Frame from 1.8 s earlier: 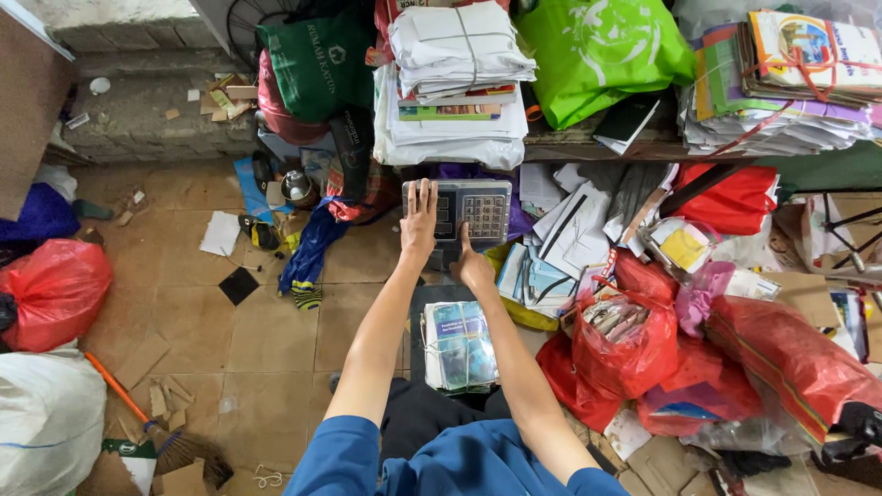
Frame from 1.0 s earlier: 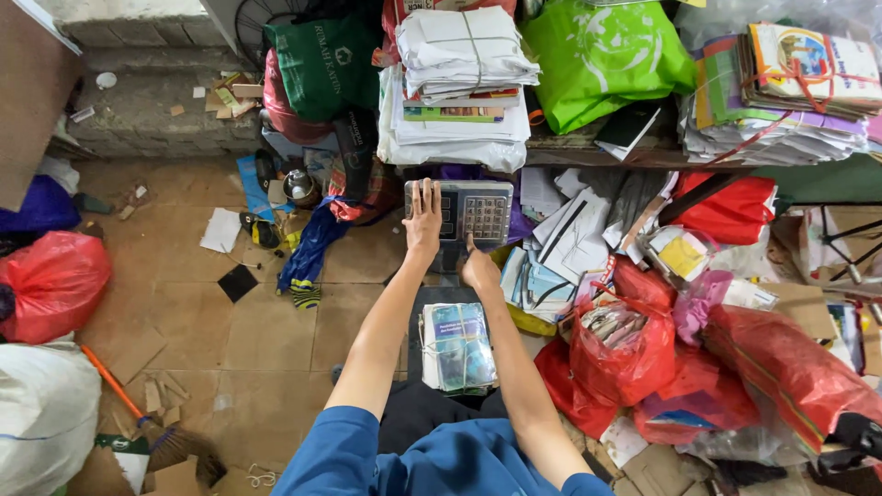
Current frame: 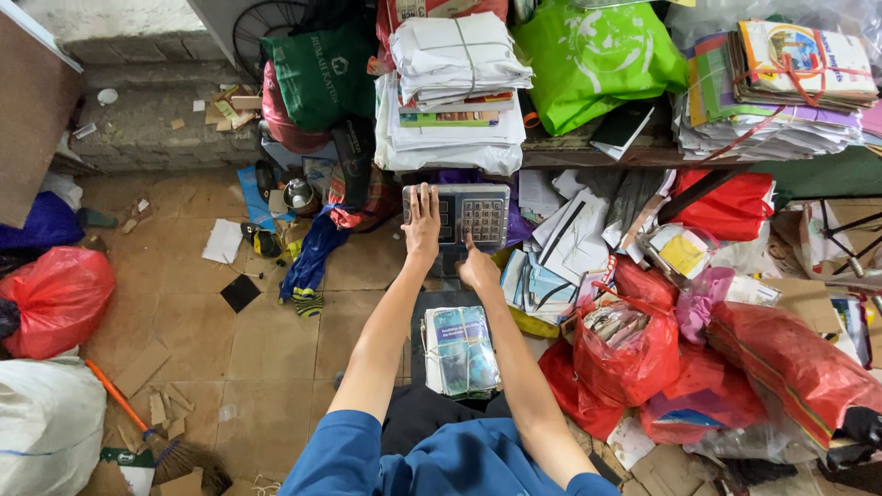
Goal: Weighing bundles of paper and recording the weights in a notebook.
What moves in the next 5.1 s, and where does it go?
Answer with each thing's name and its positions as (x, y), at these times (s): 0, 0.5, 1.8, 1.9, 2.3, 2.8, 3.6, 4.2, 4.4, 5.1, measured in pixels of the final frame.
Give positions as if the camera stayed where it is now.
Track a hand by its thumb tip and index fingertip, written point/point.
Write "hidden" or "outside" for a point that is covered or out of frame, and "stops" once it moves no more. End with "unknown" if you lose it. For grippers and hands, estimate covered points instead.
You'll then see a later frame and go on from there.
left hand: (423, 229)/(432, 185) (422, 229)/(434, 185) (423, 229)/(434, 185) (423, 228)/(434, 184) (422, 229)/(434, 184) (422, 229)/(433, 184) (421, 228)/(433, 184) (423, 228)/(434, 184) (425, 230)/(434, 185) (467, 265)/(464, 229)
right hand: (457, 265)/(471, 230) (455, 264)/(472, 226) (449, 270)/(472, 230) (451, 269)/(473, 228) (455, 273)/(473, 232) (456, 270)/(472, 226) (459, 274)/(472, 229) (463, 273)/(471, 230) (460, 267)/(472, 228) (478, 299)/(495, 263)

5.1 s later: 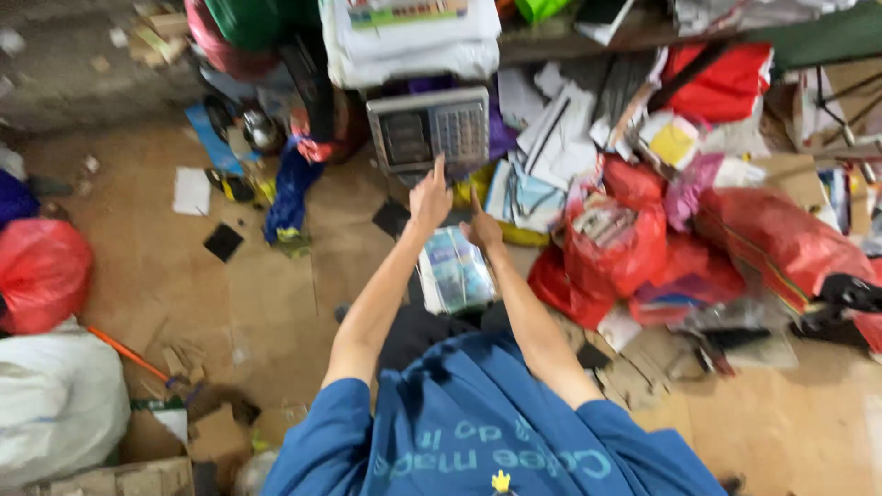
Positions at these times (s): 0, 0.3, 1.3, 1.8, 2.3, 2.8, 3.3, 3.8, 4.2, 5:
left hand: (446, 189)/(438, 149) (446, 181)/(440, 138) (415, 236)/(395, 193) (447, 197)/(434, 150) (437, 202)/(429, 157) (443, 197)/(434, 149) (437, 200)/(430, 152) (438, 204)/(431, 151) (437, 201)/(427, 151) (432, 196)/(429, 154)
right hand: (463, 223)/(476, 183) (482, 240)/(497, 206) (450, 206)/(460, 165) (487, 213)/(505, 170) (453, 184)/(448, 134) (455, 190)/(454, 142) (451, 185)/(448, 136) (451, 180)/(450, 139) (451, 187)/(448, 143) (454, 177)/(460, 145)

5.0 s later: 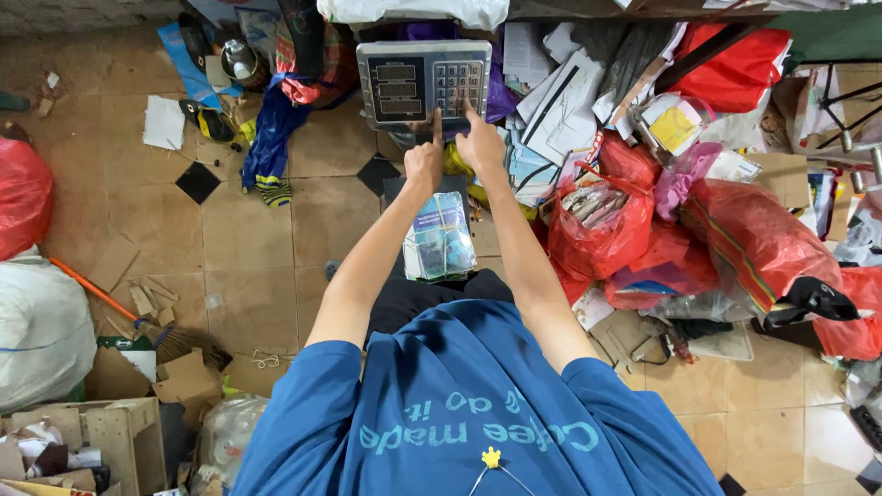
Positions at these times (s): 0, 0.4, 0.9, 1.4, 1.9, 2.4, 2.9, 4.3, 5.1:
left hand: (431, 154)/(433, 108) (432, 154)/(433, 105) (435, 150)/(436, 101) (435, 159)/(440, 109) (449, 149)/(454, 102) (447, 149)/(438, 99) (450, 154)/(449, 100) (446, 149)/(444, 103) (448, 148)/(455, 102)
right hand: (458, 136)/(467, 101) (472, 101)/(490, 78) (474, 104)/(487, 87) (473, 110)/(486, 89) (473, 101)/(483, 91) (462, 103)/(484, 87) (464, 103)/(487, 87) (467, 104)/(489, 96) (468, 105)/(488, 101)

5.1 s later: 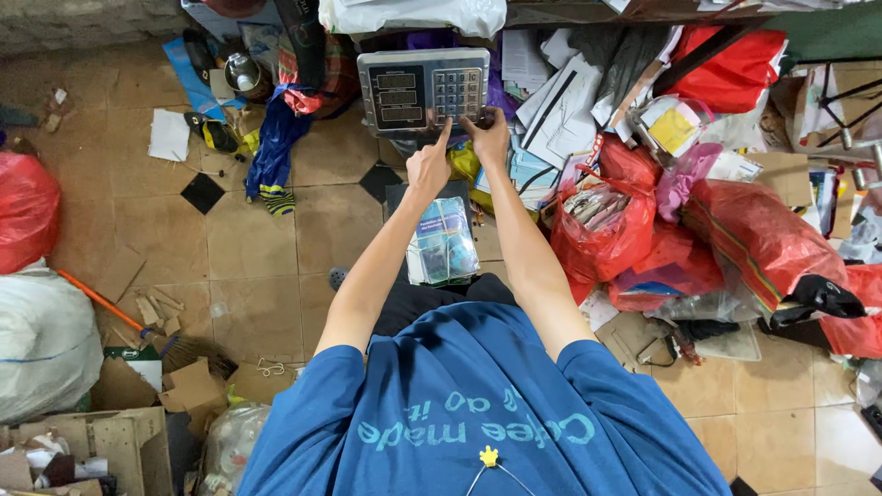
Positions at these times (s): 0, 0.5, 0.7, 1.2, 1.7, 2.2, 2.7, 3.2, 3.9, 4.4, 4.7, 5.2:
left hand: (443, 160)/(448, 115) (438, 169)/(438, 119) (437, 162)/(437, 113) (442, 161)/(438, 108) (434, 162)/(423, 115) (434, 104)/(422, 55) (435, 103)/(418, 49) (433, 97)/(417, 50) (431, 98)/(417, 42) (416, 103)/(420, 42) (434, 96)/(420, 42) (432, 97)/(420, 48)
right hand: (461, 117)/(481, 113) (473, 114)/(481, 110) (474, 110)/(479, 114) (466, 113)/(483, 118) (450, 98)/(500, 65) (454, 95)/(485, 48) (452, 93)/(481, 49) (462, 81)/(480, 51) (464, 89)/(477, 49) (470, 86)/(483, 46) (473, 97)/(481, 50) (468, 94)/(480, 50)

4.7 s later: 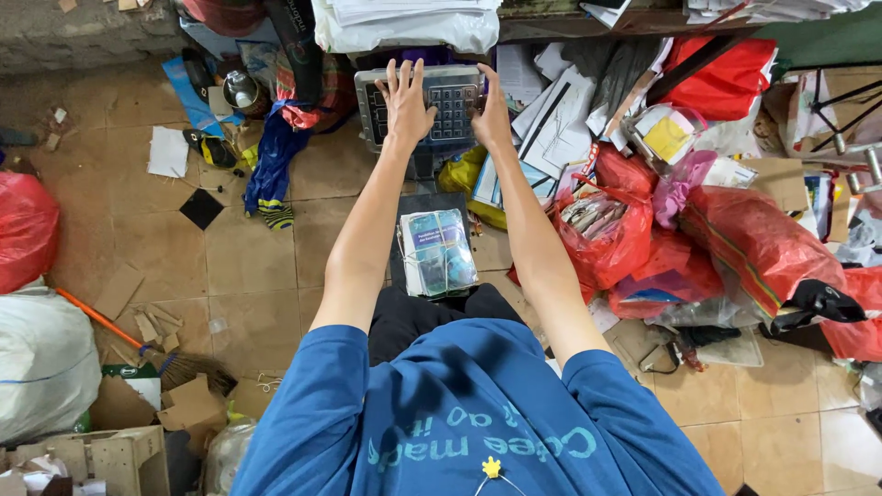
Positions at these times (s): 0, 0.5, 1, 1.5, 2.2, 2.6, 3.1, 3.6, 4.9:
left hand: (433, 110)/(419, 59) (431, 112)/(419, 64) (433, 109)/(418, 68) (444, 108)/(419, 67) (435, 99)/(420, 65) (434, 99)/(421, 63) (435, 118)/(420, 61) (425, 124)/(421, 62) (436, 128)/(421, 62)
right hand: (472, 111)/(479, 65) (467, 108)/(478, 65) (464, 114)/(478, 66) (457, 118)/(479, 67) (454, 119)/(479, 67) (465, 130)/(482, 92) (464, 124)/(482, 96) (432, 101)/(490, 86) (466, 121)/(481, 100)

